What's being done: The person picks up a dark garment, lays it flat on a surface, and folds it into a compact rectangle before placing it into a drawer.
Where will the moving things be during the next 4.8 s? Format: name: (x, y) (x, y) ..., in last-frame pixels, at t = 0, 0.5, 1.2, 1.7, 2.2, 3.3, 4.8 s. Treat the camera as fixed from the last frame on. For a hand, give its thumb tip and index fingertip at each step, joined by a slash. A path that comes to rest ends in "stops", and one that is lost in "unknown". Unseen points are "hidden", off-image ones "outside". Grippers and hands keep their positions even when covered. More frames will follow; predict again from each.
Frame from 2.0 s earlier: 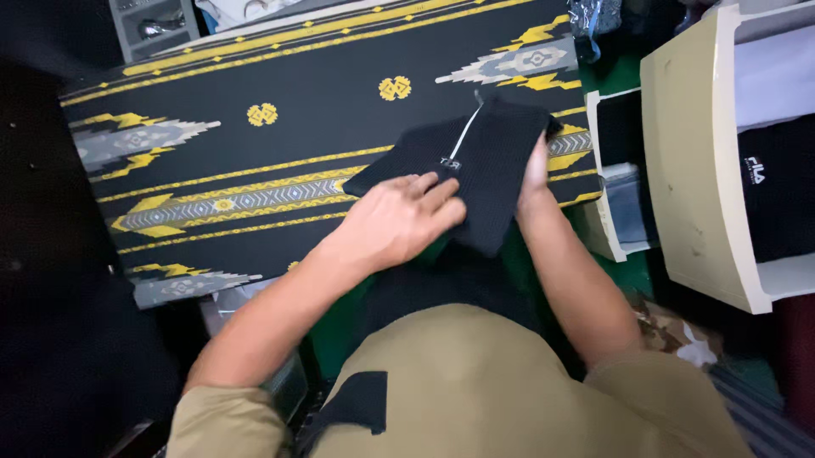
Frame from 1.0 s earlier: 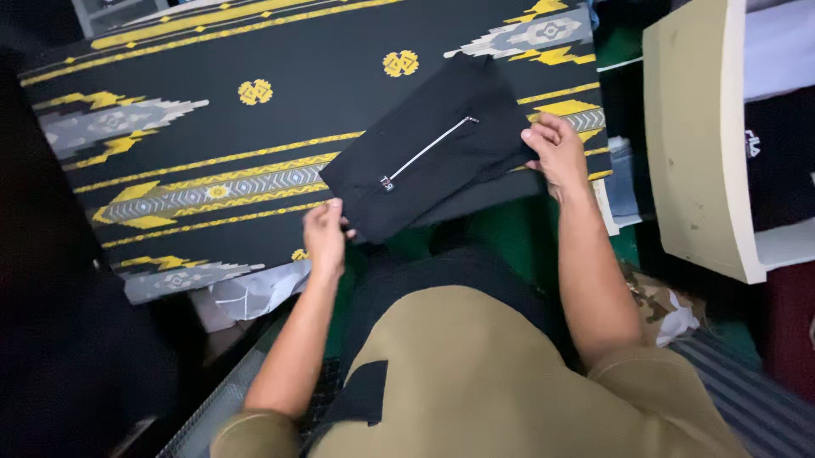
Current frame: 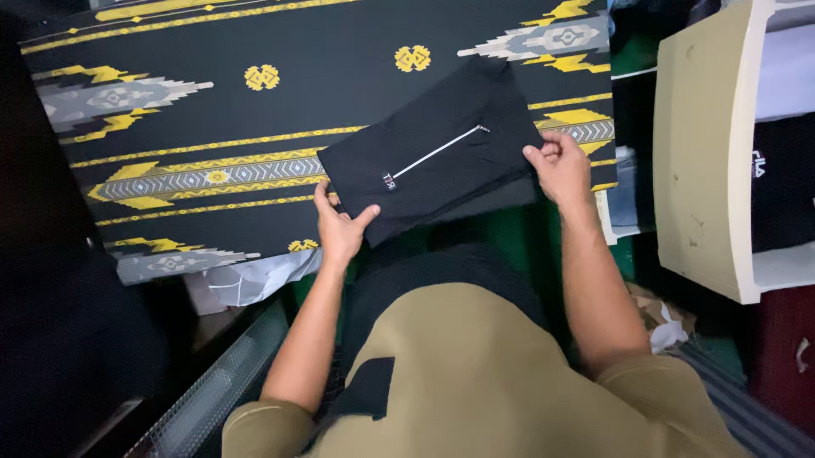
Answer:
black garment with white zipper: (433, 153) (431, 153) (443, 141) (436, 144) (439, 150) (421, 149) (412, 145)
left hand: (374, 208)/(328, 184) (388, 228)/(331, 184) (386, 232)/(386, 217) (384, 235)/(381, 221) (418, 204)/(365, 133) (378, 223)/(340, 189) (353, 188)/(342, 178)
right hand: (528, 152)/(545, 138) (532, 147)/(545, 141) (536, 139)/(548, 129) (531, 153)/(551, 137) (468, 123)/(478, 74) (453, 211)/(457, 189) (405, 221)/(395, 219)

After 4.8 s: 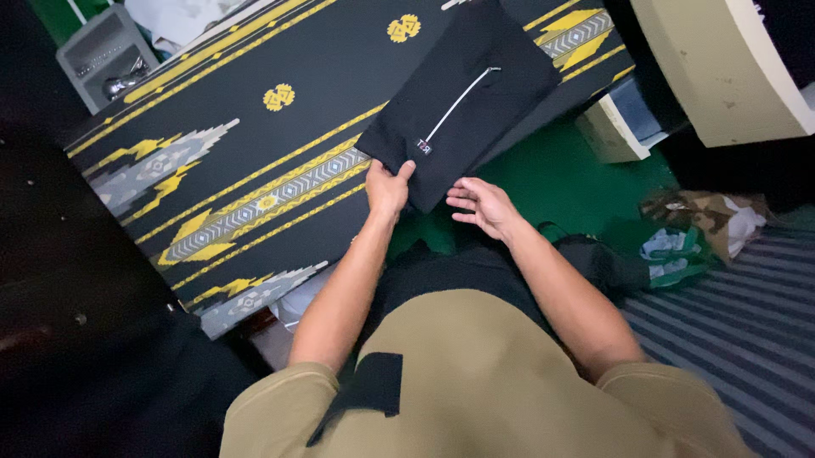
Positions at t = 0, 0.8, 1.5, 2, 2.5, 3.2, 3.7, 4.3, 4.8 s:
black garment with white zipper: (456, 104) (434, 134) (419, 148) (417, 146) (415, 147) (419, 140) (408, 145) (382, 149) (382, 146)
left hand: (410, 162)/(396, 158) (386, 199)/(365, 175) (371, 212)/(344, 188) (372, 209)/(345, 186) (372, 209)/(346, 185) (371, 197)/(349, 185) (354, 191)/(321, 155) (367, 207)/(323, 152) (367, 225)/(323, 146)
right hand: (468, 180)/(455, 184) (498, 119)/(482, 113) (459, 119)/(468, 112) (459, 123)/(468, 114) (449, 137)/(455, 129) (464, 176)/(447, 197) (475, 133)/(459, 127) (436, 131)/(439, 88) (426, 131)/(425, 92)

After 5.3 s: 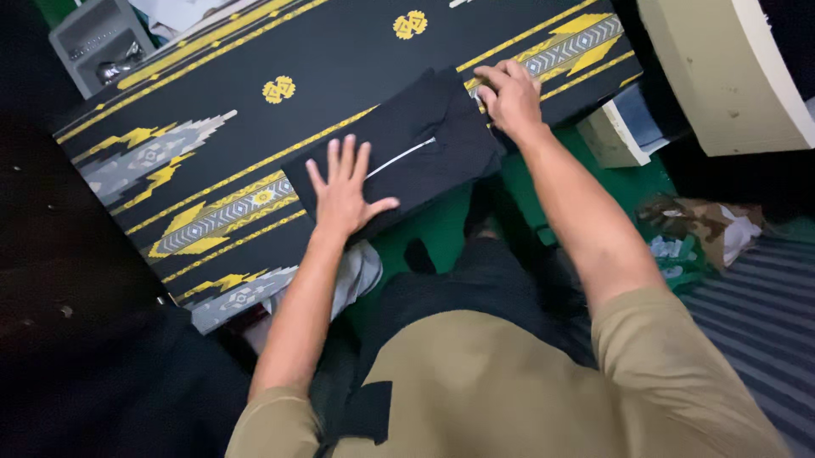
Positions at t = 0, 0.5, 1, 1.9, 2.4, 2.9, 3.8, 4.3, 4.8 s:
black garment with white zipper: (397, 155) (396, 158) (398, 156) (549, 129) stops
cream drawer with FILA shirt: (741, 66) (741, 66) (741, 66) (741, 66) (741, 66) (807, 44) (812, 16) (788, 33) (766, 42)
left hand: (399, 208)/(359, 143) (418, 207)/(392, 138) (419, 204)/(392, 136) (501, 263)/(504, 205) (665, 118)/(635, 96) outside outside outside outside
right hand: (481, 89)/(481, 74) (556, 75)/(559, 74) (503, 107)/(498, 77) (564, 238)/(596, 215) (720, 224)/(685, 211) (804, 183)/(772, 166) outside/(798, 136) outside/(796, 154) outside/(813, 169)

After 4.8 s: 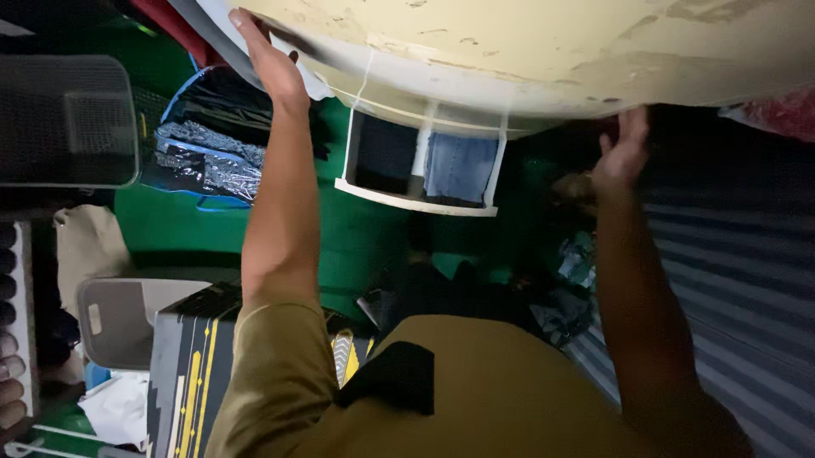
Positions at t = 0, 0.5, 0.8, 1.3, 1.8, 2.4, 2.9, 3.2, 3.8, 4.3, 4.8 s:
black garment with white zipper: (229, 434) (229, 434) (229, 434) (229, 434) (229, 434) (229, 434) (229, 434) (229, 434) (233, 422) (204, 453) outside
cream drawer with navy and white clothes: (433, 79) (438, 131) (428, 135) (402, 110) (407, 122) (439, 167) stops
left hand: (240, 35)/(243, 12) (194, 113)/(241, 79) (190, 126)/(231, 88) (251, 113)/(260, 102) (331, 105)/(282, 108) (363, 199)/(328, 188) (377, 326)/(370, 301) (251, 406)/(234, 408) (256, 422)/(253, 421) outside/(199, 457) outside
right hand: (646, 118)/(638, 103) (635, 212)/(599, 192) (634, 230)/(591, 207) (615, 193)/(586, 180) (597, 179)/(577, 168) (500, 261)/(488, 255) (436, 312)/(423, 306) (355, 370)/(355, 366) (308, 403)/(320, 401) (279, 384)/(281, 390) (257, 359)/(246, 361)

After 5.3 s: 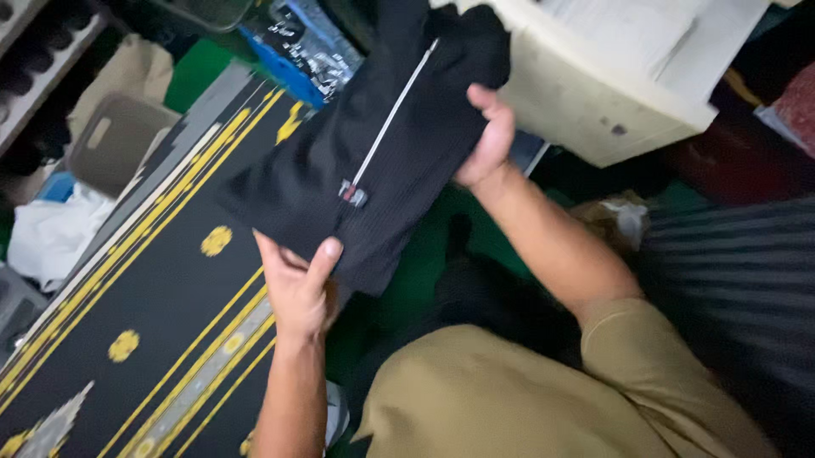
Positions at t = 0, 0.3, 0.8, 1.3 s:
black garment with white zipper: (376, 146) (535, 9) outside outside
left hand: (338, 244)/(273, 192) (492, 93)/(421, 21) outside outside
right hand: (475, 93)/(434, 73) outside outside outside

